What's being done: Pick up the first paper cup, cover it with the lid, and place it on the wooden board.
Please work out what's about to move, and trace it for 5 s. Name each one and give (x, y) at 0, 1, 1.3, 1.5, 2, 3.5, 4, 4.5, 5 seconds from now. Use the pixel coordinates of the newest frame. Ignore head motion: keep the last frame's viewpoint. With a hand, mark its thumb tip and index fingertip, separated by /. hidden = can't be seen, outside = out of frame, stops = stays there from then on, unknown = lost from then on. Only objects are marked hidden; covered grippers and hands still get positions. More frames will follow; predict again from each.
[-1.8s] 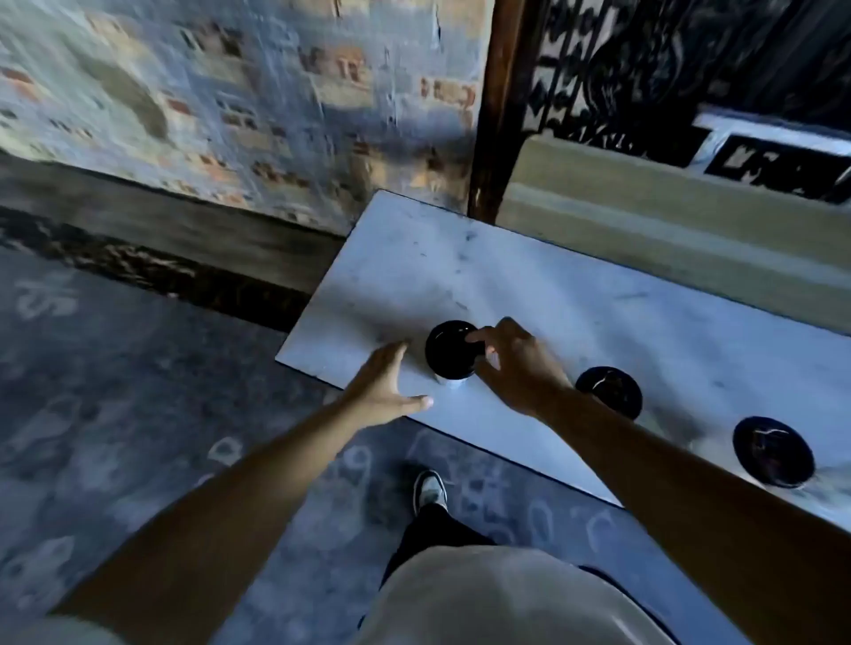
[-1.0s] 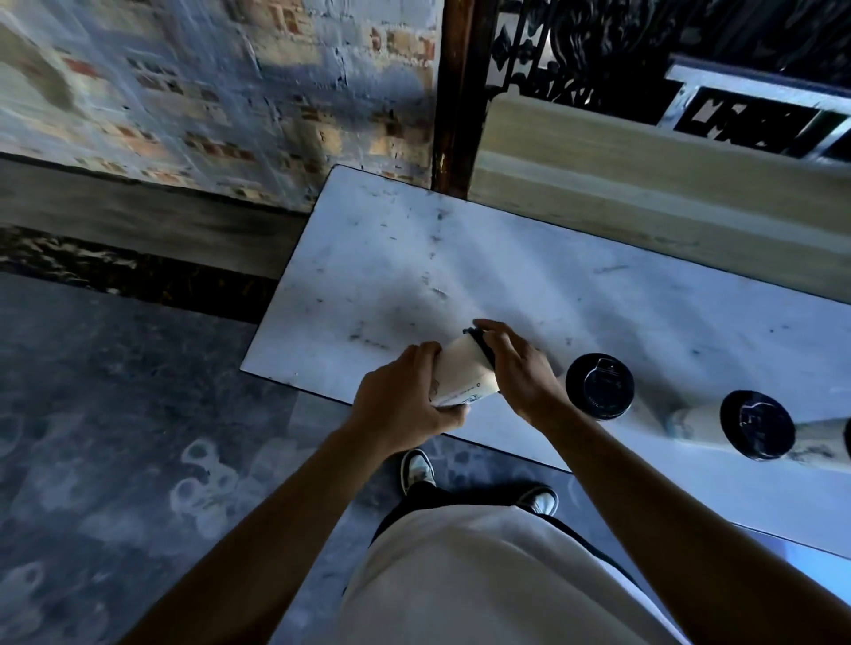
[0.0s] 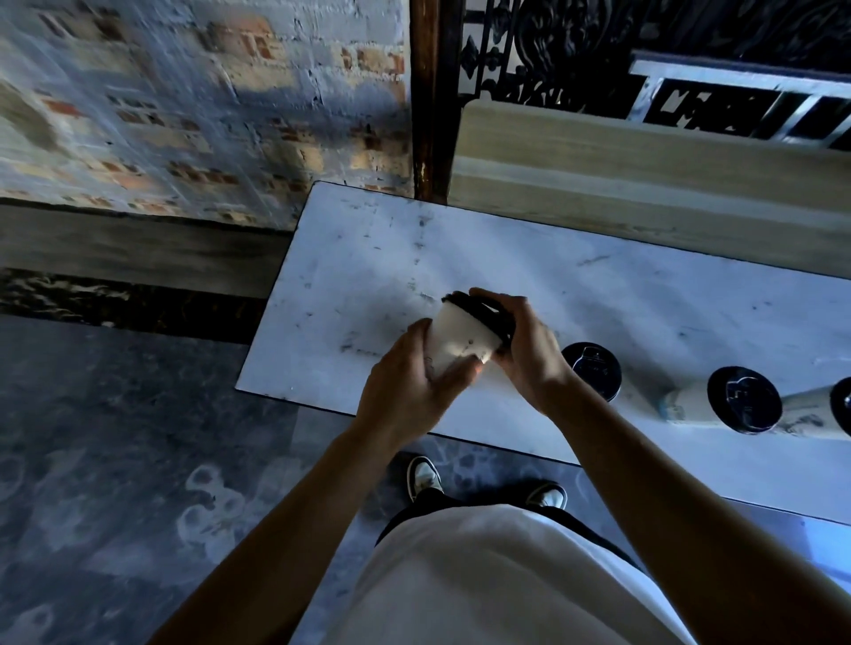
white printed paper cup with black lid: (464, 338) (450, 363) (456, 351) (452, 348) (451, 341) (453, 328) (456, 325) (460, 323) (470, 313)
left hand: (473, 357)/(440, 329) (418, 357)/(421, 342) (427, 355)/(424, 334) (417, 355)/(420, 332) (424, 350)/(416, 336) (431, 344)/(422, 332) (429, 343)/(422, 332) (425, 338)/(430, 324) (450, 344)/(439, 325)
right hand: (503, 299)/(470, 294) (466, 346)/(449, 345) (490, 335)/(466, 325) (490, 345)/(474, 314) (477, 347)/(467, 322) (482, 345)/(478, 309) (486, 352)/(490, 322) (494, 349)/(497, 320) (494, 342)/(484, 310)

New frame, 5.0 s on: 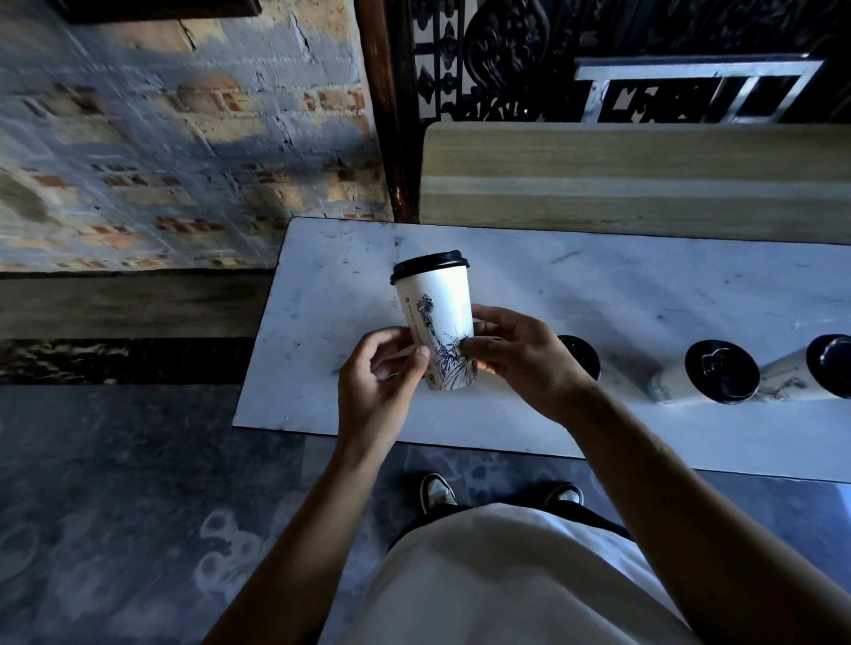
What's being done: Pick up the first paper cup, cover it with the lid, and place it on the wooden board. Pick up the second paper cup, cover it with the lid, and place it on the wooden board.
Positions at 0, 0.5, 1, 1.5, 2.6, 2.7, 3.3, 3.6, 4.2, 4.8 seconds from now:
white printed paper cup with black lid: (439, 321) (449, 310) (472, 257) (456, 155) (440, 158) stops
white printed paper cup with black lid: (576, 362) (576, 362) (576, 362) (576, 362) (576, 362) (576, 362) (576, 362) (571, 367) (587, 360) (598, 349)
left hand: (424, 352)/(410, 336) (429, 341)/(420, 319) (459, 299)/(454, 269) (439, 193)/(443, 168) (424, 199)/(413, 173) (426, 213)/(416, 187) (520, 410)/(499, 373) (564, 399)/(541, 362) (577, 399)/(548, 340) (582, 390)/(556, 335)
right hand: (464, 345)/(454, 317) (490, 340)/(477, 306) (506, 293)/(485, 259) (478, 187)/(458, 164) (465, 194)/(479, 168) (479, 202)/(488, 176) (587, 340)/(573, 328) (596, 359)/(576, 338) (603, 313)/(575, 322) (612, 310)/(582, 305)

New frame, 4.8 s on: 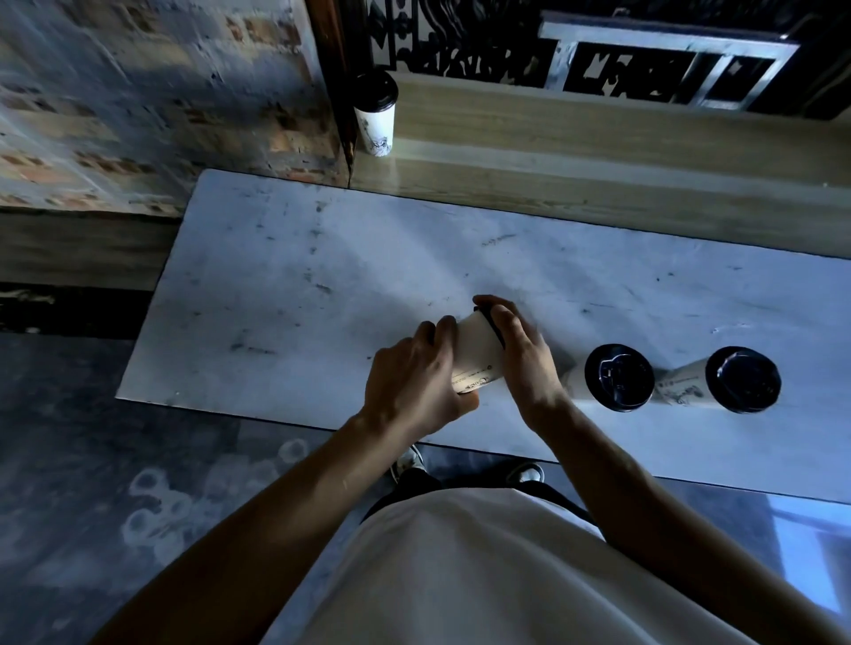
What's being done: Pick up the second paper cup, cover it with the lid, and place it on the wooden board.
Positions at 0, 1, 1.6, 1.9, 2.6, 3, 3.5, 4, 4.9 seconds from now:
white printed paper cup with black lid: (476, 351) (455, 360) (458, 342) (462, 334) (465, 315) (471, 314) (469, 297) (477, 295) (476, 292)
left hand: (466, 390)/(447, 330) (429, 328)/(445, 342) (432, 338)/(429, 314) (428, 332)/(438, 314) (431, 323)/(431, 309) (430, 324)/(442, 308) (437, 312)/(431, 294) (438, 306)/(443, 299) (447, 308)/(444, 309)
right hand: (501, 309)/(475, 301) (484, 346)/(470, 324) (486, 329)/(467, 326) (501, 328)/(478, 307) (496, 321)/(485, 298) (495, 323)/(483, 300) (505, 324)/(497, 284) (501, 321)/(496, 285) (503, 325)/(503, 297)

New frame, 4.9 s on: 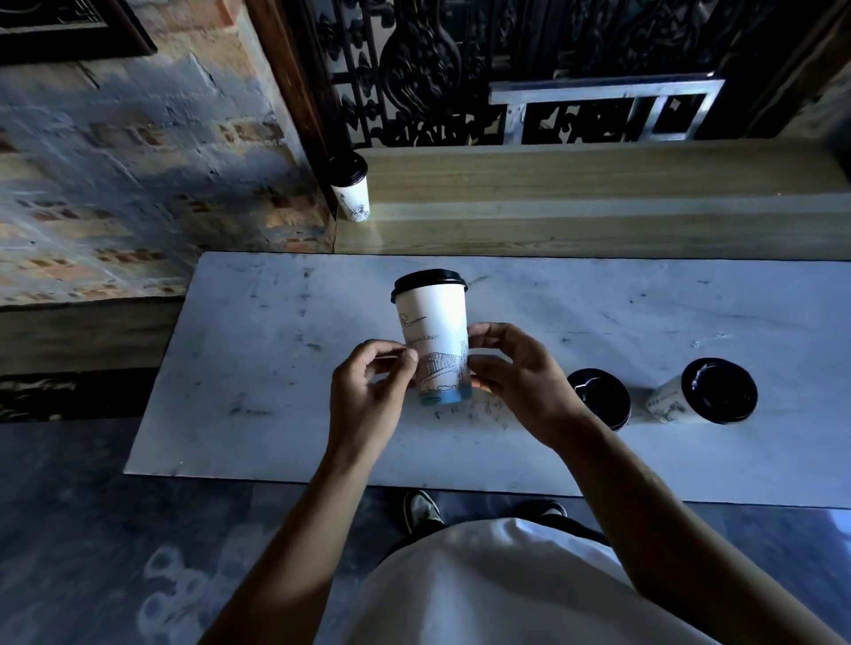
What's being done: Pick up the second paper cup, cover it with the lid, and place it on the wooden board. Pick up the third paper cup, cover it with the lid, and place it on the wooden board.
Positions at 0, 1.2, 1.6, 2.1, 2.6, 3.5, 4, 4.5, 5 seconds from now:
white printed paper cup with black lid: (435, 336) (437, 330) (447, 326) (458, 322) (479, 318) (447, 173) (441, 179) stops
left hand: (412, 354)/(409, 355) (404, 352)/(403, 331) (417, 356)/(412, 335) (432, 351)/(424, 331) (455, 349)/(443, 330) (433, 206)/(433, 195) (432, 219)/(426, 210) (457, 274)/(475, 258) (557, 452)/(522, 411)
right hand: (469, 364)/(466, 338) (471, 347)/(466, 322) (475, 352)/(474, 324) (485, 351)/(484, 319) (508, 346)/(493, 317) (458, 202)/(455, 187) (449, 210)/(454, 193) (521, 239)/(521, 223) (634, 394)/(614, 370)

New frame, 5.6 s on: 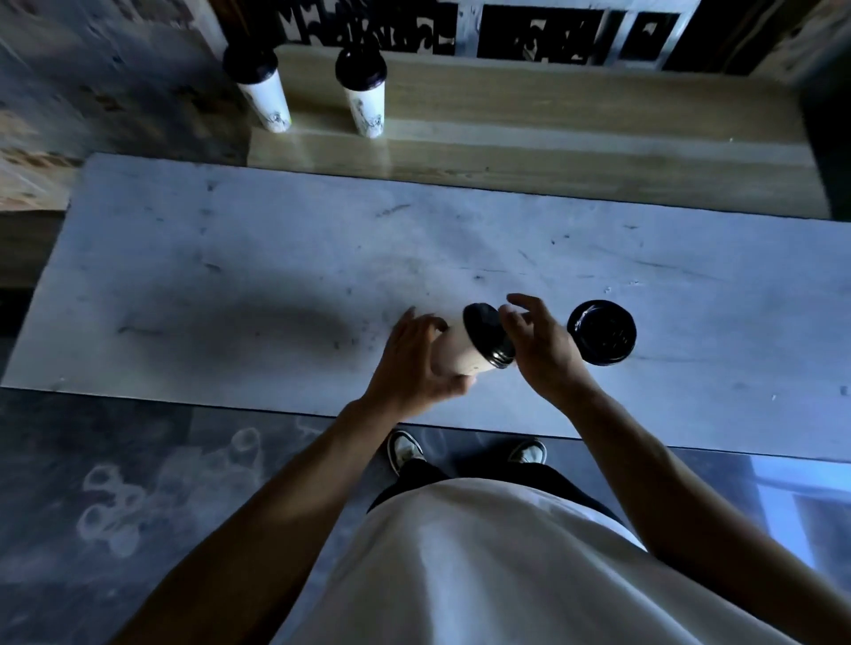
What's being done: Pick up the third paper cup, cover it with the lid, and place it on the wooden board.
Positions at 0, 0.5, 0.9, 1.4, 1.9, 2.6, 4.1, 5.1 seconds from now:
white printed paper cup with black lid: (471, 343) (483, 345) (497, 349) (475, 342) (483, 327) (488, 305) (490, 290) (467, 289)
left hand: (468, 380)/(444, 331) (469, 381)/(449, 325) (485, 387)/(464, 327) (472, 307)/(466, 337) (456, 287)/(485, 322) (461, 300)/(455, 276) (468, 293)/(463, 276) (442, 300)/(436, 286)
right hand: (503, 307)/(500, 303) (510, 300)/(476, 314) (504, 305)/(479, 303) (525, 301)/(492, 300) (517, 317)/(515, 264) (520, 287)/(510, 255) (520, 311)/(510, 282) (509, 311)/(500, 282)

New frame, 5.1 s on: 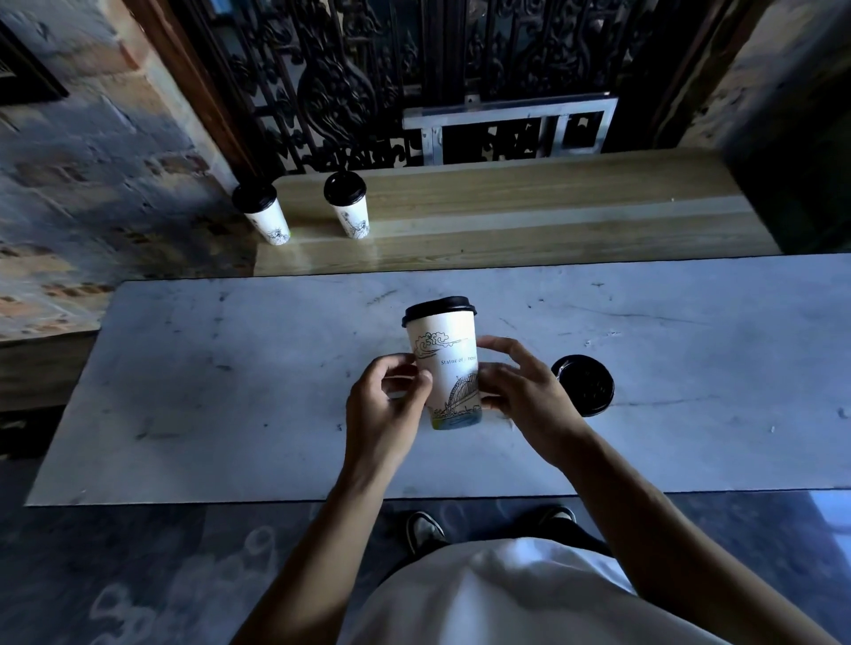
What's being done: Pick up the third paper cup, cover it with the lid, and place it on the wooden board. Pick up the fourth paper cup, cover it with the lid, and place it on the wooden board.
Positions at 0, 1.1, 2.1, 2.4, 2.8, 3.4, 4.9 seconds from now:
white printed paper cup with black lid: (445, 362) (440, 368) (494, 350) (527, 336) (516, 297) (438, 171) (512, 183)
left hand: (423, 374)/(416, 362) (417, 379)/(414, 362) (448, 368)/(447, 357) (476, 365)/(471, 352) (474, 343)/(463, 330) (423, 225)/(423, 207) (597, 429)/(552, 387)
right hand: (485, 377)/(475, 351) (460, 391)/(467, 352) (508, 370)/(500, 341) (524, 358)/(511, 328) (514, 330)/(501, 295) (455, 211)/(449, 194) (614, 390)/(598, 364)

